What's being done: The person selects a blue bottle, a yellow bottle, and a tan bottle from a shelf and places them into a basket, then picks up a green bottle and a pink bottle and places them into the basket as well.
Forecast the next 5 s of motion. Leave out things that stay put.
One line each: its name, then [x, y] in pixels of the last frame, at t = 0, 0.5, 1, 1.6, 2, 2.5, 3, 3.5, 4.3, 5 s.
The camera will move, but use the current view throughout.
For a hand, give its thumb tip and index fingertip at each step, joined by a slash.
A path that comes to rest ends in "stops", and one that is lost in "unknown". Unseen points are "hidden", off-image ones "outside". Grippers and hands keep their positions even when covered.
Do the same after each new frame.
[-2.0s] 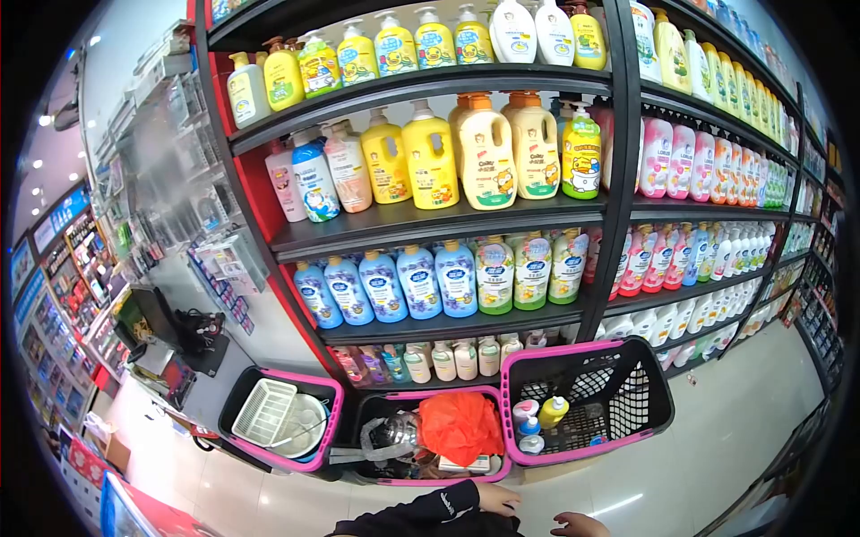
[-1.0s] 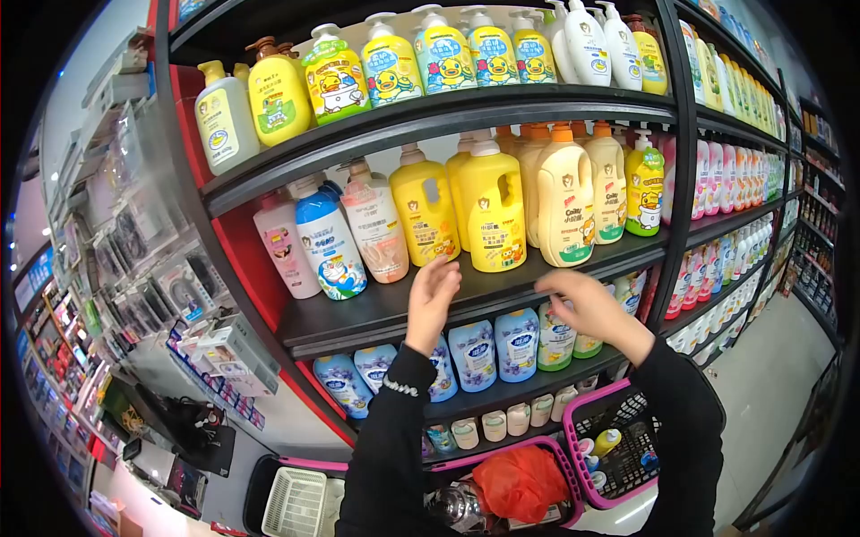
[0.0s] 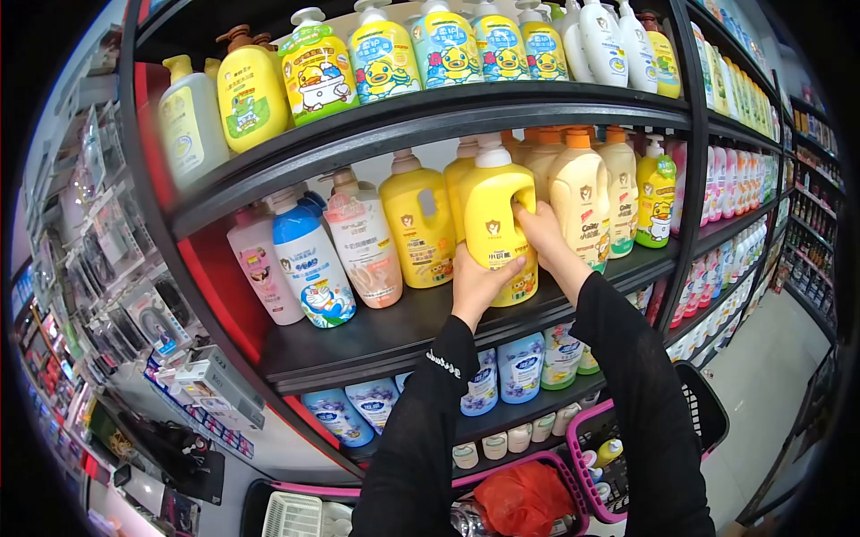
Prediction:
large yellow pump bottle with handle: [499, 226] [508, 236] [508, 285] [695, 453] hidden [743, 511] [701, 455] [671, 450] [635, 458] [619, 469]
left hand: [523, 264]/[498, 244] [531, 273]/[493, 252] [541, 332]/[496, 298] [694, 508]/[663, 452] unknown
right hand: [509, 203]/[510, 208] [524, 210]/[517, 211] [525, 261]/[514, 261] [729, 442]/[721, 411] unknown

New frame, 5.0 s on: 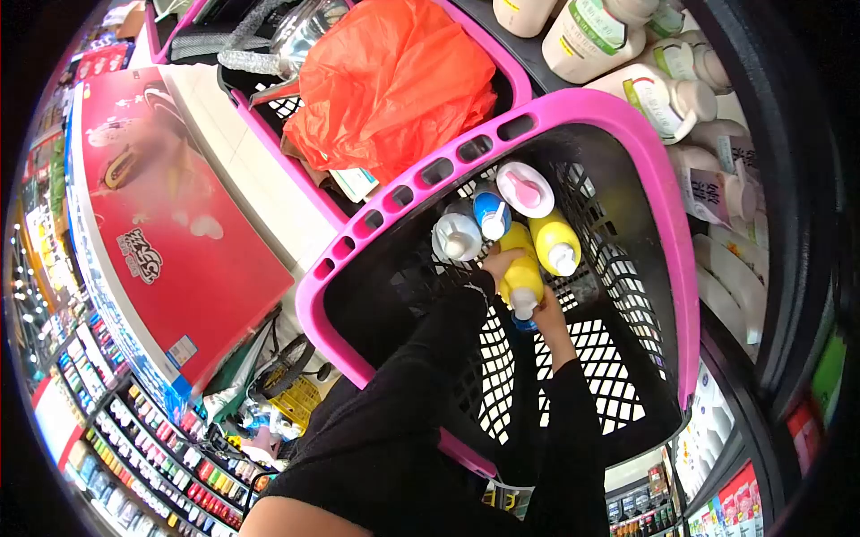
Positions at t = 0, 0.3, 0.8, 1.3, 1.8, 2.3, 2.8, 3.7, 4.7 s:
left hand: [522, 248]/[522, 245] [514, 237]/[521, 237] [503, 293]/[500, 284] [443, 387]/[462, 356] [347, 442]/[383, 423] [217, 404]/[247, 397] unknown
right hand: [520, 307]/[530, 285] [517, 298]/[531, 273] [497, 349]/[502, 342] [450, 390]/[463, 371] [375, 442]/[399, 434] [233, 418]/[249, 409] [127, 449]/[128, 430] unknown

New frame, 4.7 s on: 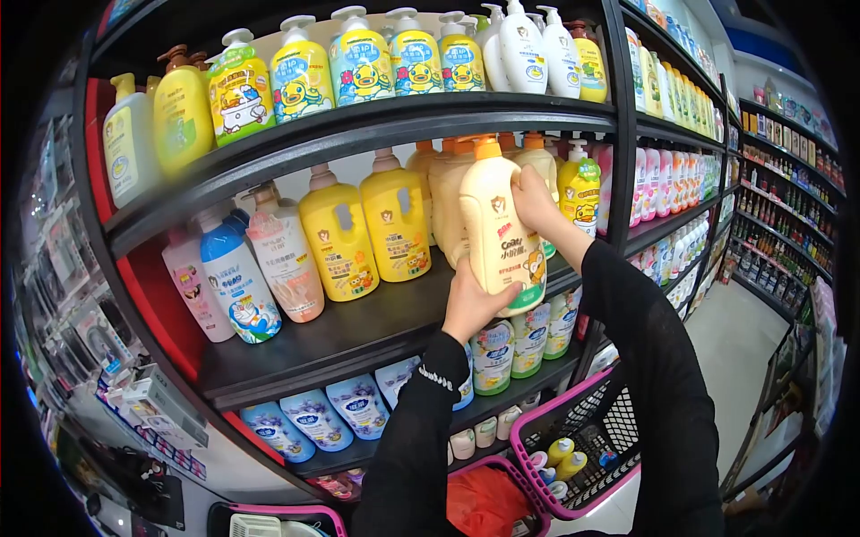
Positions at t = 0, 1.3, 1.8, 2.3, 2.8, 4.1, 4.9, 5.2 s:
cream bottle with orange pump: [501, 231] [702, 480] [719, 464] [665, 435] [625, 435] [585, 476] stops
left hand: [519, 286]/[486, 258] [689, 528]/[669, 492] [700, 508]/[690, 472] [657, 441]/[651, 435] [605, 445]/[618, 441] [578, 470]/[568, 481] [584, 478]/[573, 479] [590, 477]/[579, 476]
right hand: [509, 182]/[516, 182] [727, 471]/[708, 456] [748, 459]/[732, 449] [691, 438]/[676, 434] [646, 440]/[636, 435] [603, 478]/[594, 476] [597, 481]/[589, 476] [608, 465]/[600, 464]

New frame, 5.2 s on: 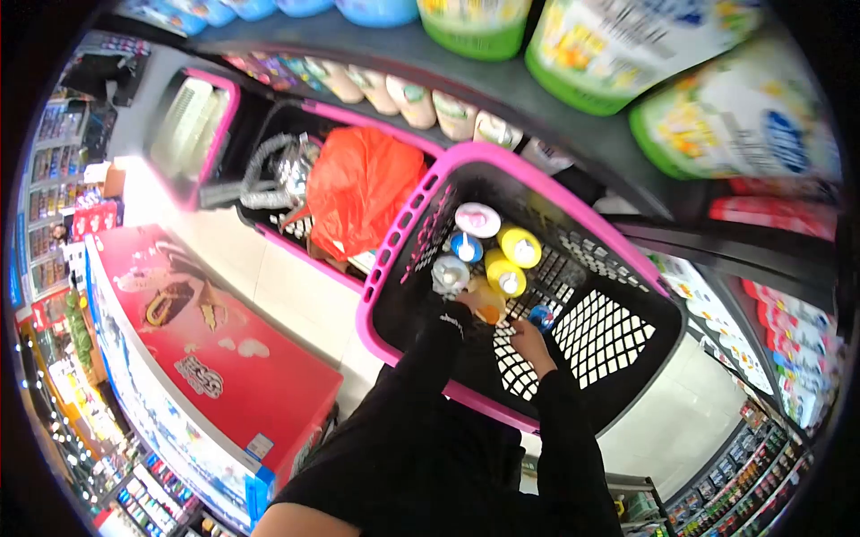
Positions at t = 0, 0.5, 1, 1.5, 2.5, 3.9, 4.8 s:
left hand: [488, 316]/[489, 298] [469, 336]/[478, 321] [411, 402]/[424, 376] [373, 444]/[396, 420] unknown
right hand: [511, 337]/[513, 323] [474, 370]/[481, 359] [409, 423]/[423, 403] [390, 465]/[387, 442] [181, 492]/[165, 460] unknown

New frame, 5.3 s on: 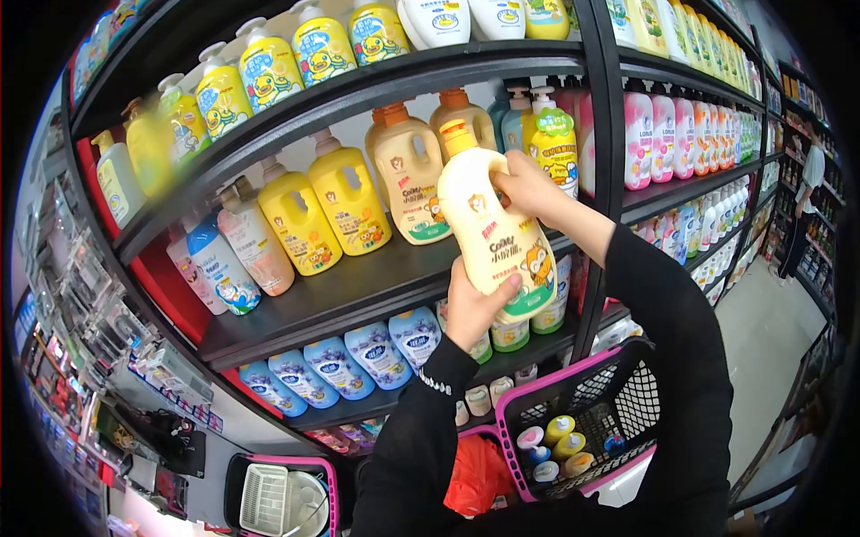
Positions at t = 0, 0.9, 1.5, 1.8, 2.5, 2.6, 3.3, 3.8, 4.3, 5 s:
cream bottle with orange pump: [496, 228] [632, 421] [615, 412] [604, 417] [584, 413] stops
left hand: [516, 279]/[493, 254] [618, 445]/[615, 399] [615, 426]/[601, 413] [608, 433]/[592, 424] [598, 424]/[587, 421] [597, 425]/[588, 422] [607, 430]/[608, 425] [573, 446]/[579, 425] [546, 235]/[545, 228] [570, 174]/[550, 158]
right hand: [492, 176]/[494, 170] [661, 426]/[653, 414] [632, 414]/[626, 408] [623, 419]/[613, 414] [597, 418]/[591, 412] [596, 418]/[590, 411] [621, 430]/[618, 426] [603, 436]/[586, 426] [582, 241]/[576, 212] [556, 207]/[582, 171]

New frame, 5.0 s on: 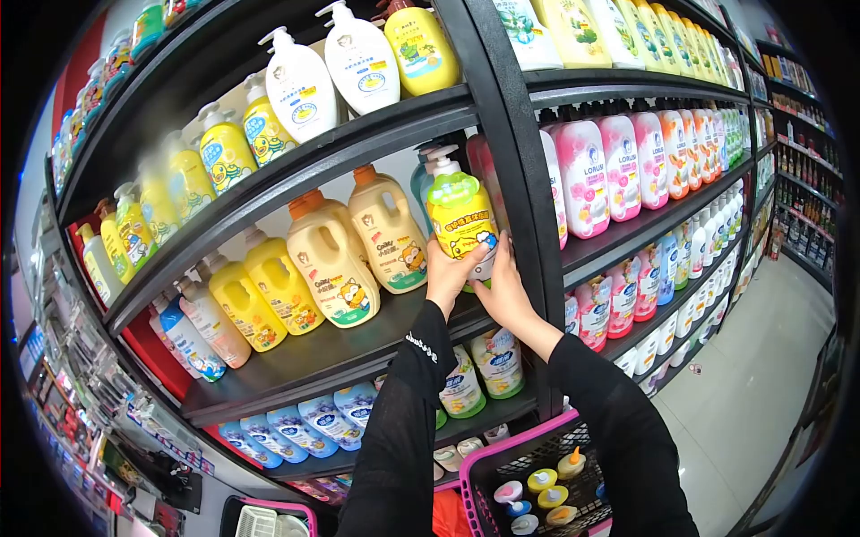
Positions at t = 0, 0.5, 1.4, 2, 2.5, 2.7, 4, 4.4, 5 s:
yellow and green cartoon pump bottle: [462, 222] [453, 223] [431, 334] [591, 454] [610, 465] [604, 467] [579, 479] stops
left hand: [485, 244]/[466, 226] [485, 246]/[473, 233] [467, 380]/[421, 336] [587, 479]/[563, 432] [612, 489]/[593, 456] [609, 487]/[587, 462] [573, 478]/[578, 483] [573, 480]/[578, 485] [602, 508]/[600, 509]
right hand: [477, 281]/[506, 234] [465, 281]/[502, 231] [494, 412]/[498, 339] [589, 493]/[595, 401] [614, 484]/[611, 438] [607, 482]/[606, 444] [587, 484]/[584, 467] [585, 484]/[584, 466] [603, 500]/[601, 492]

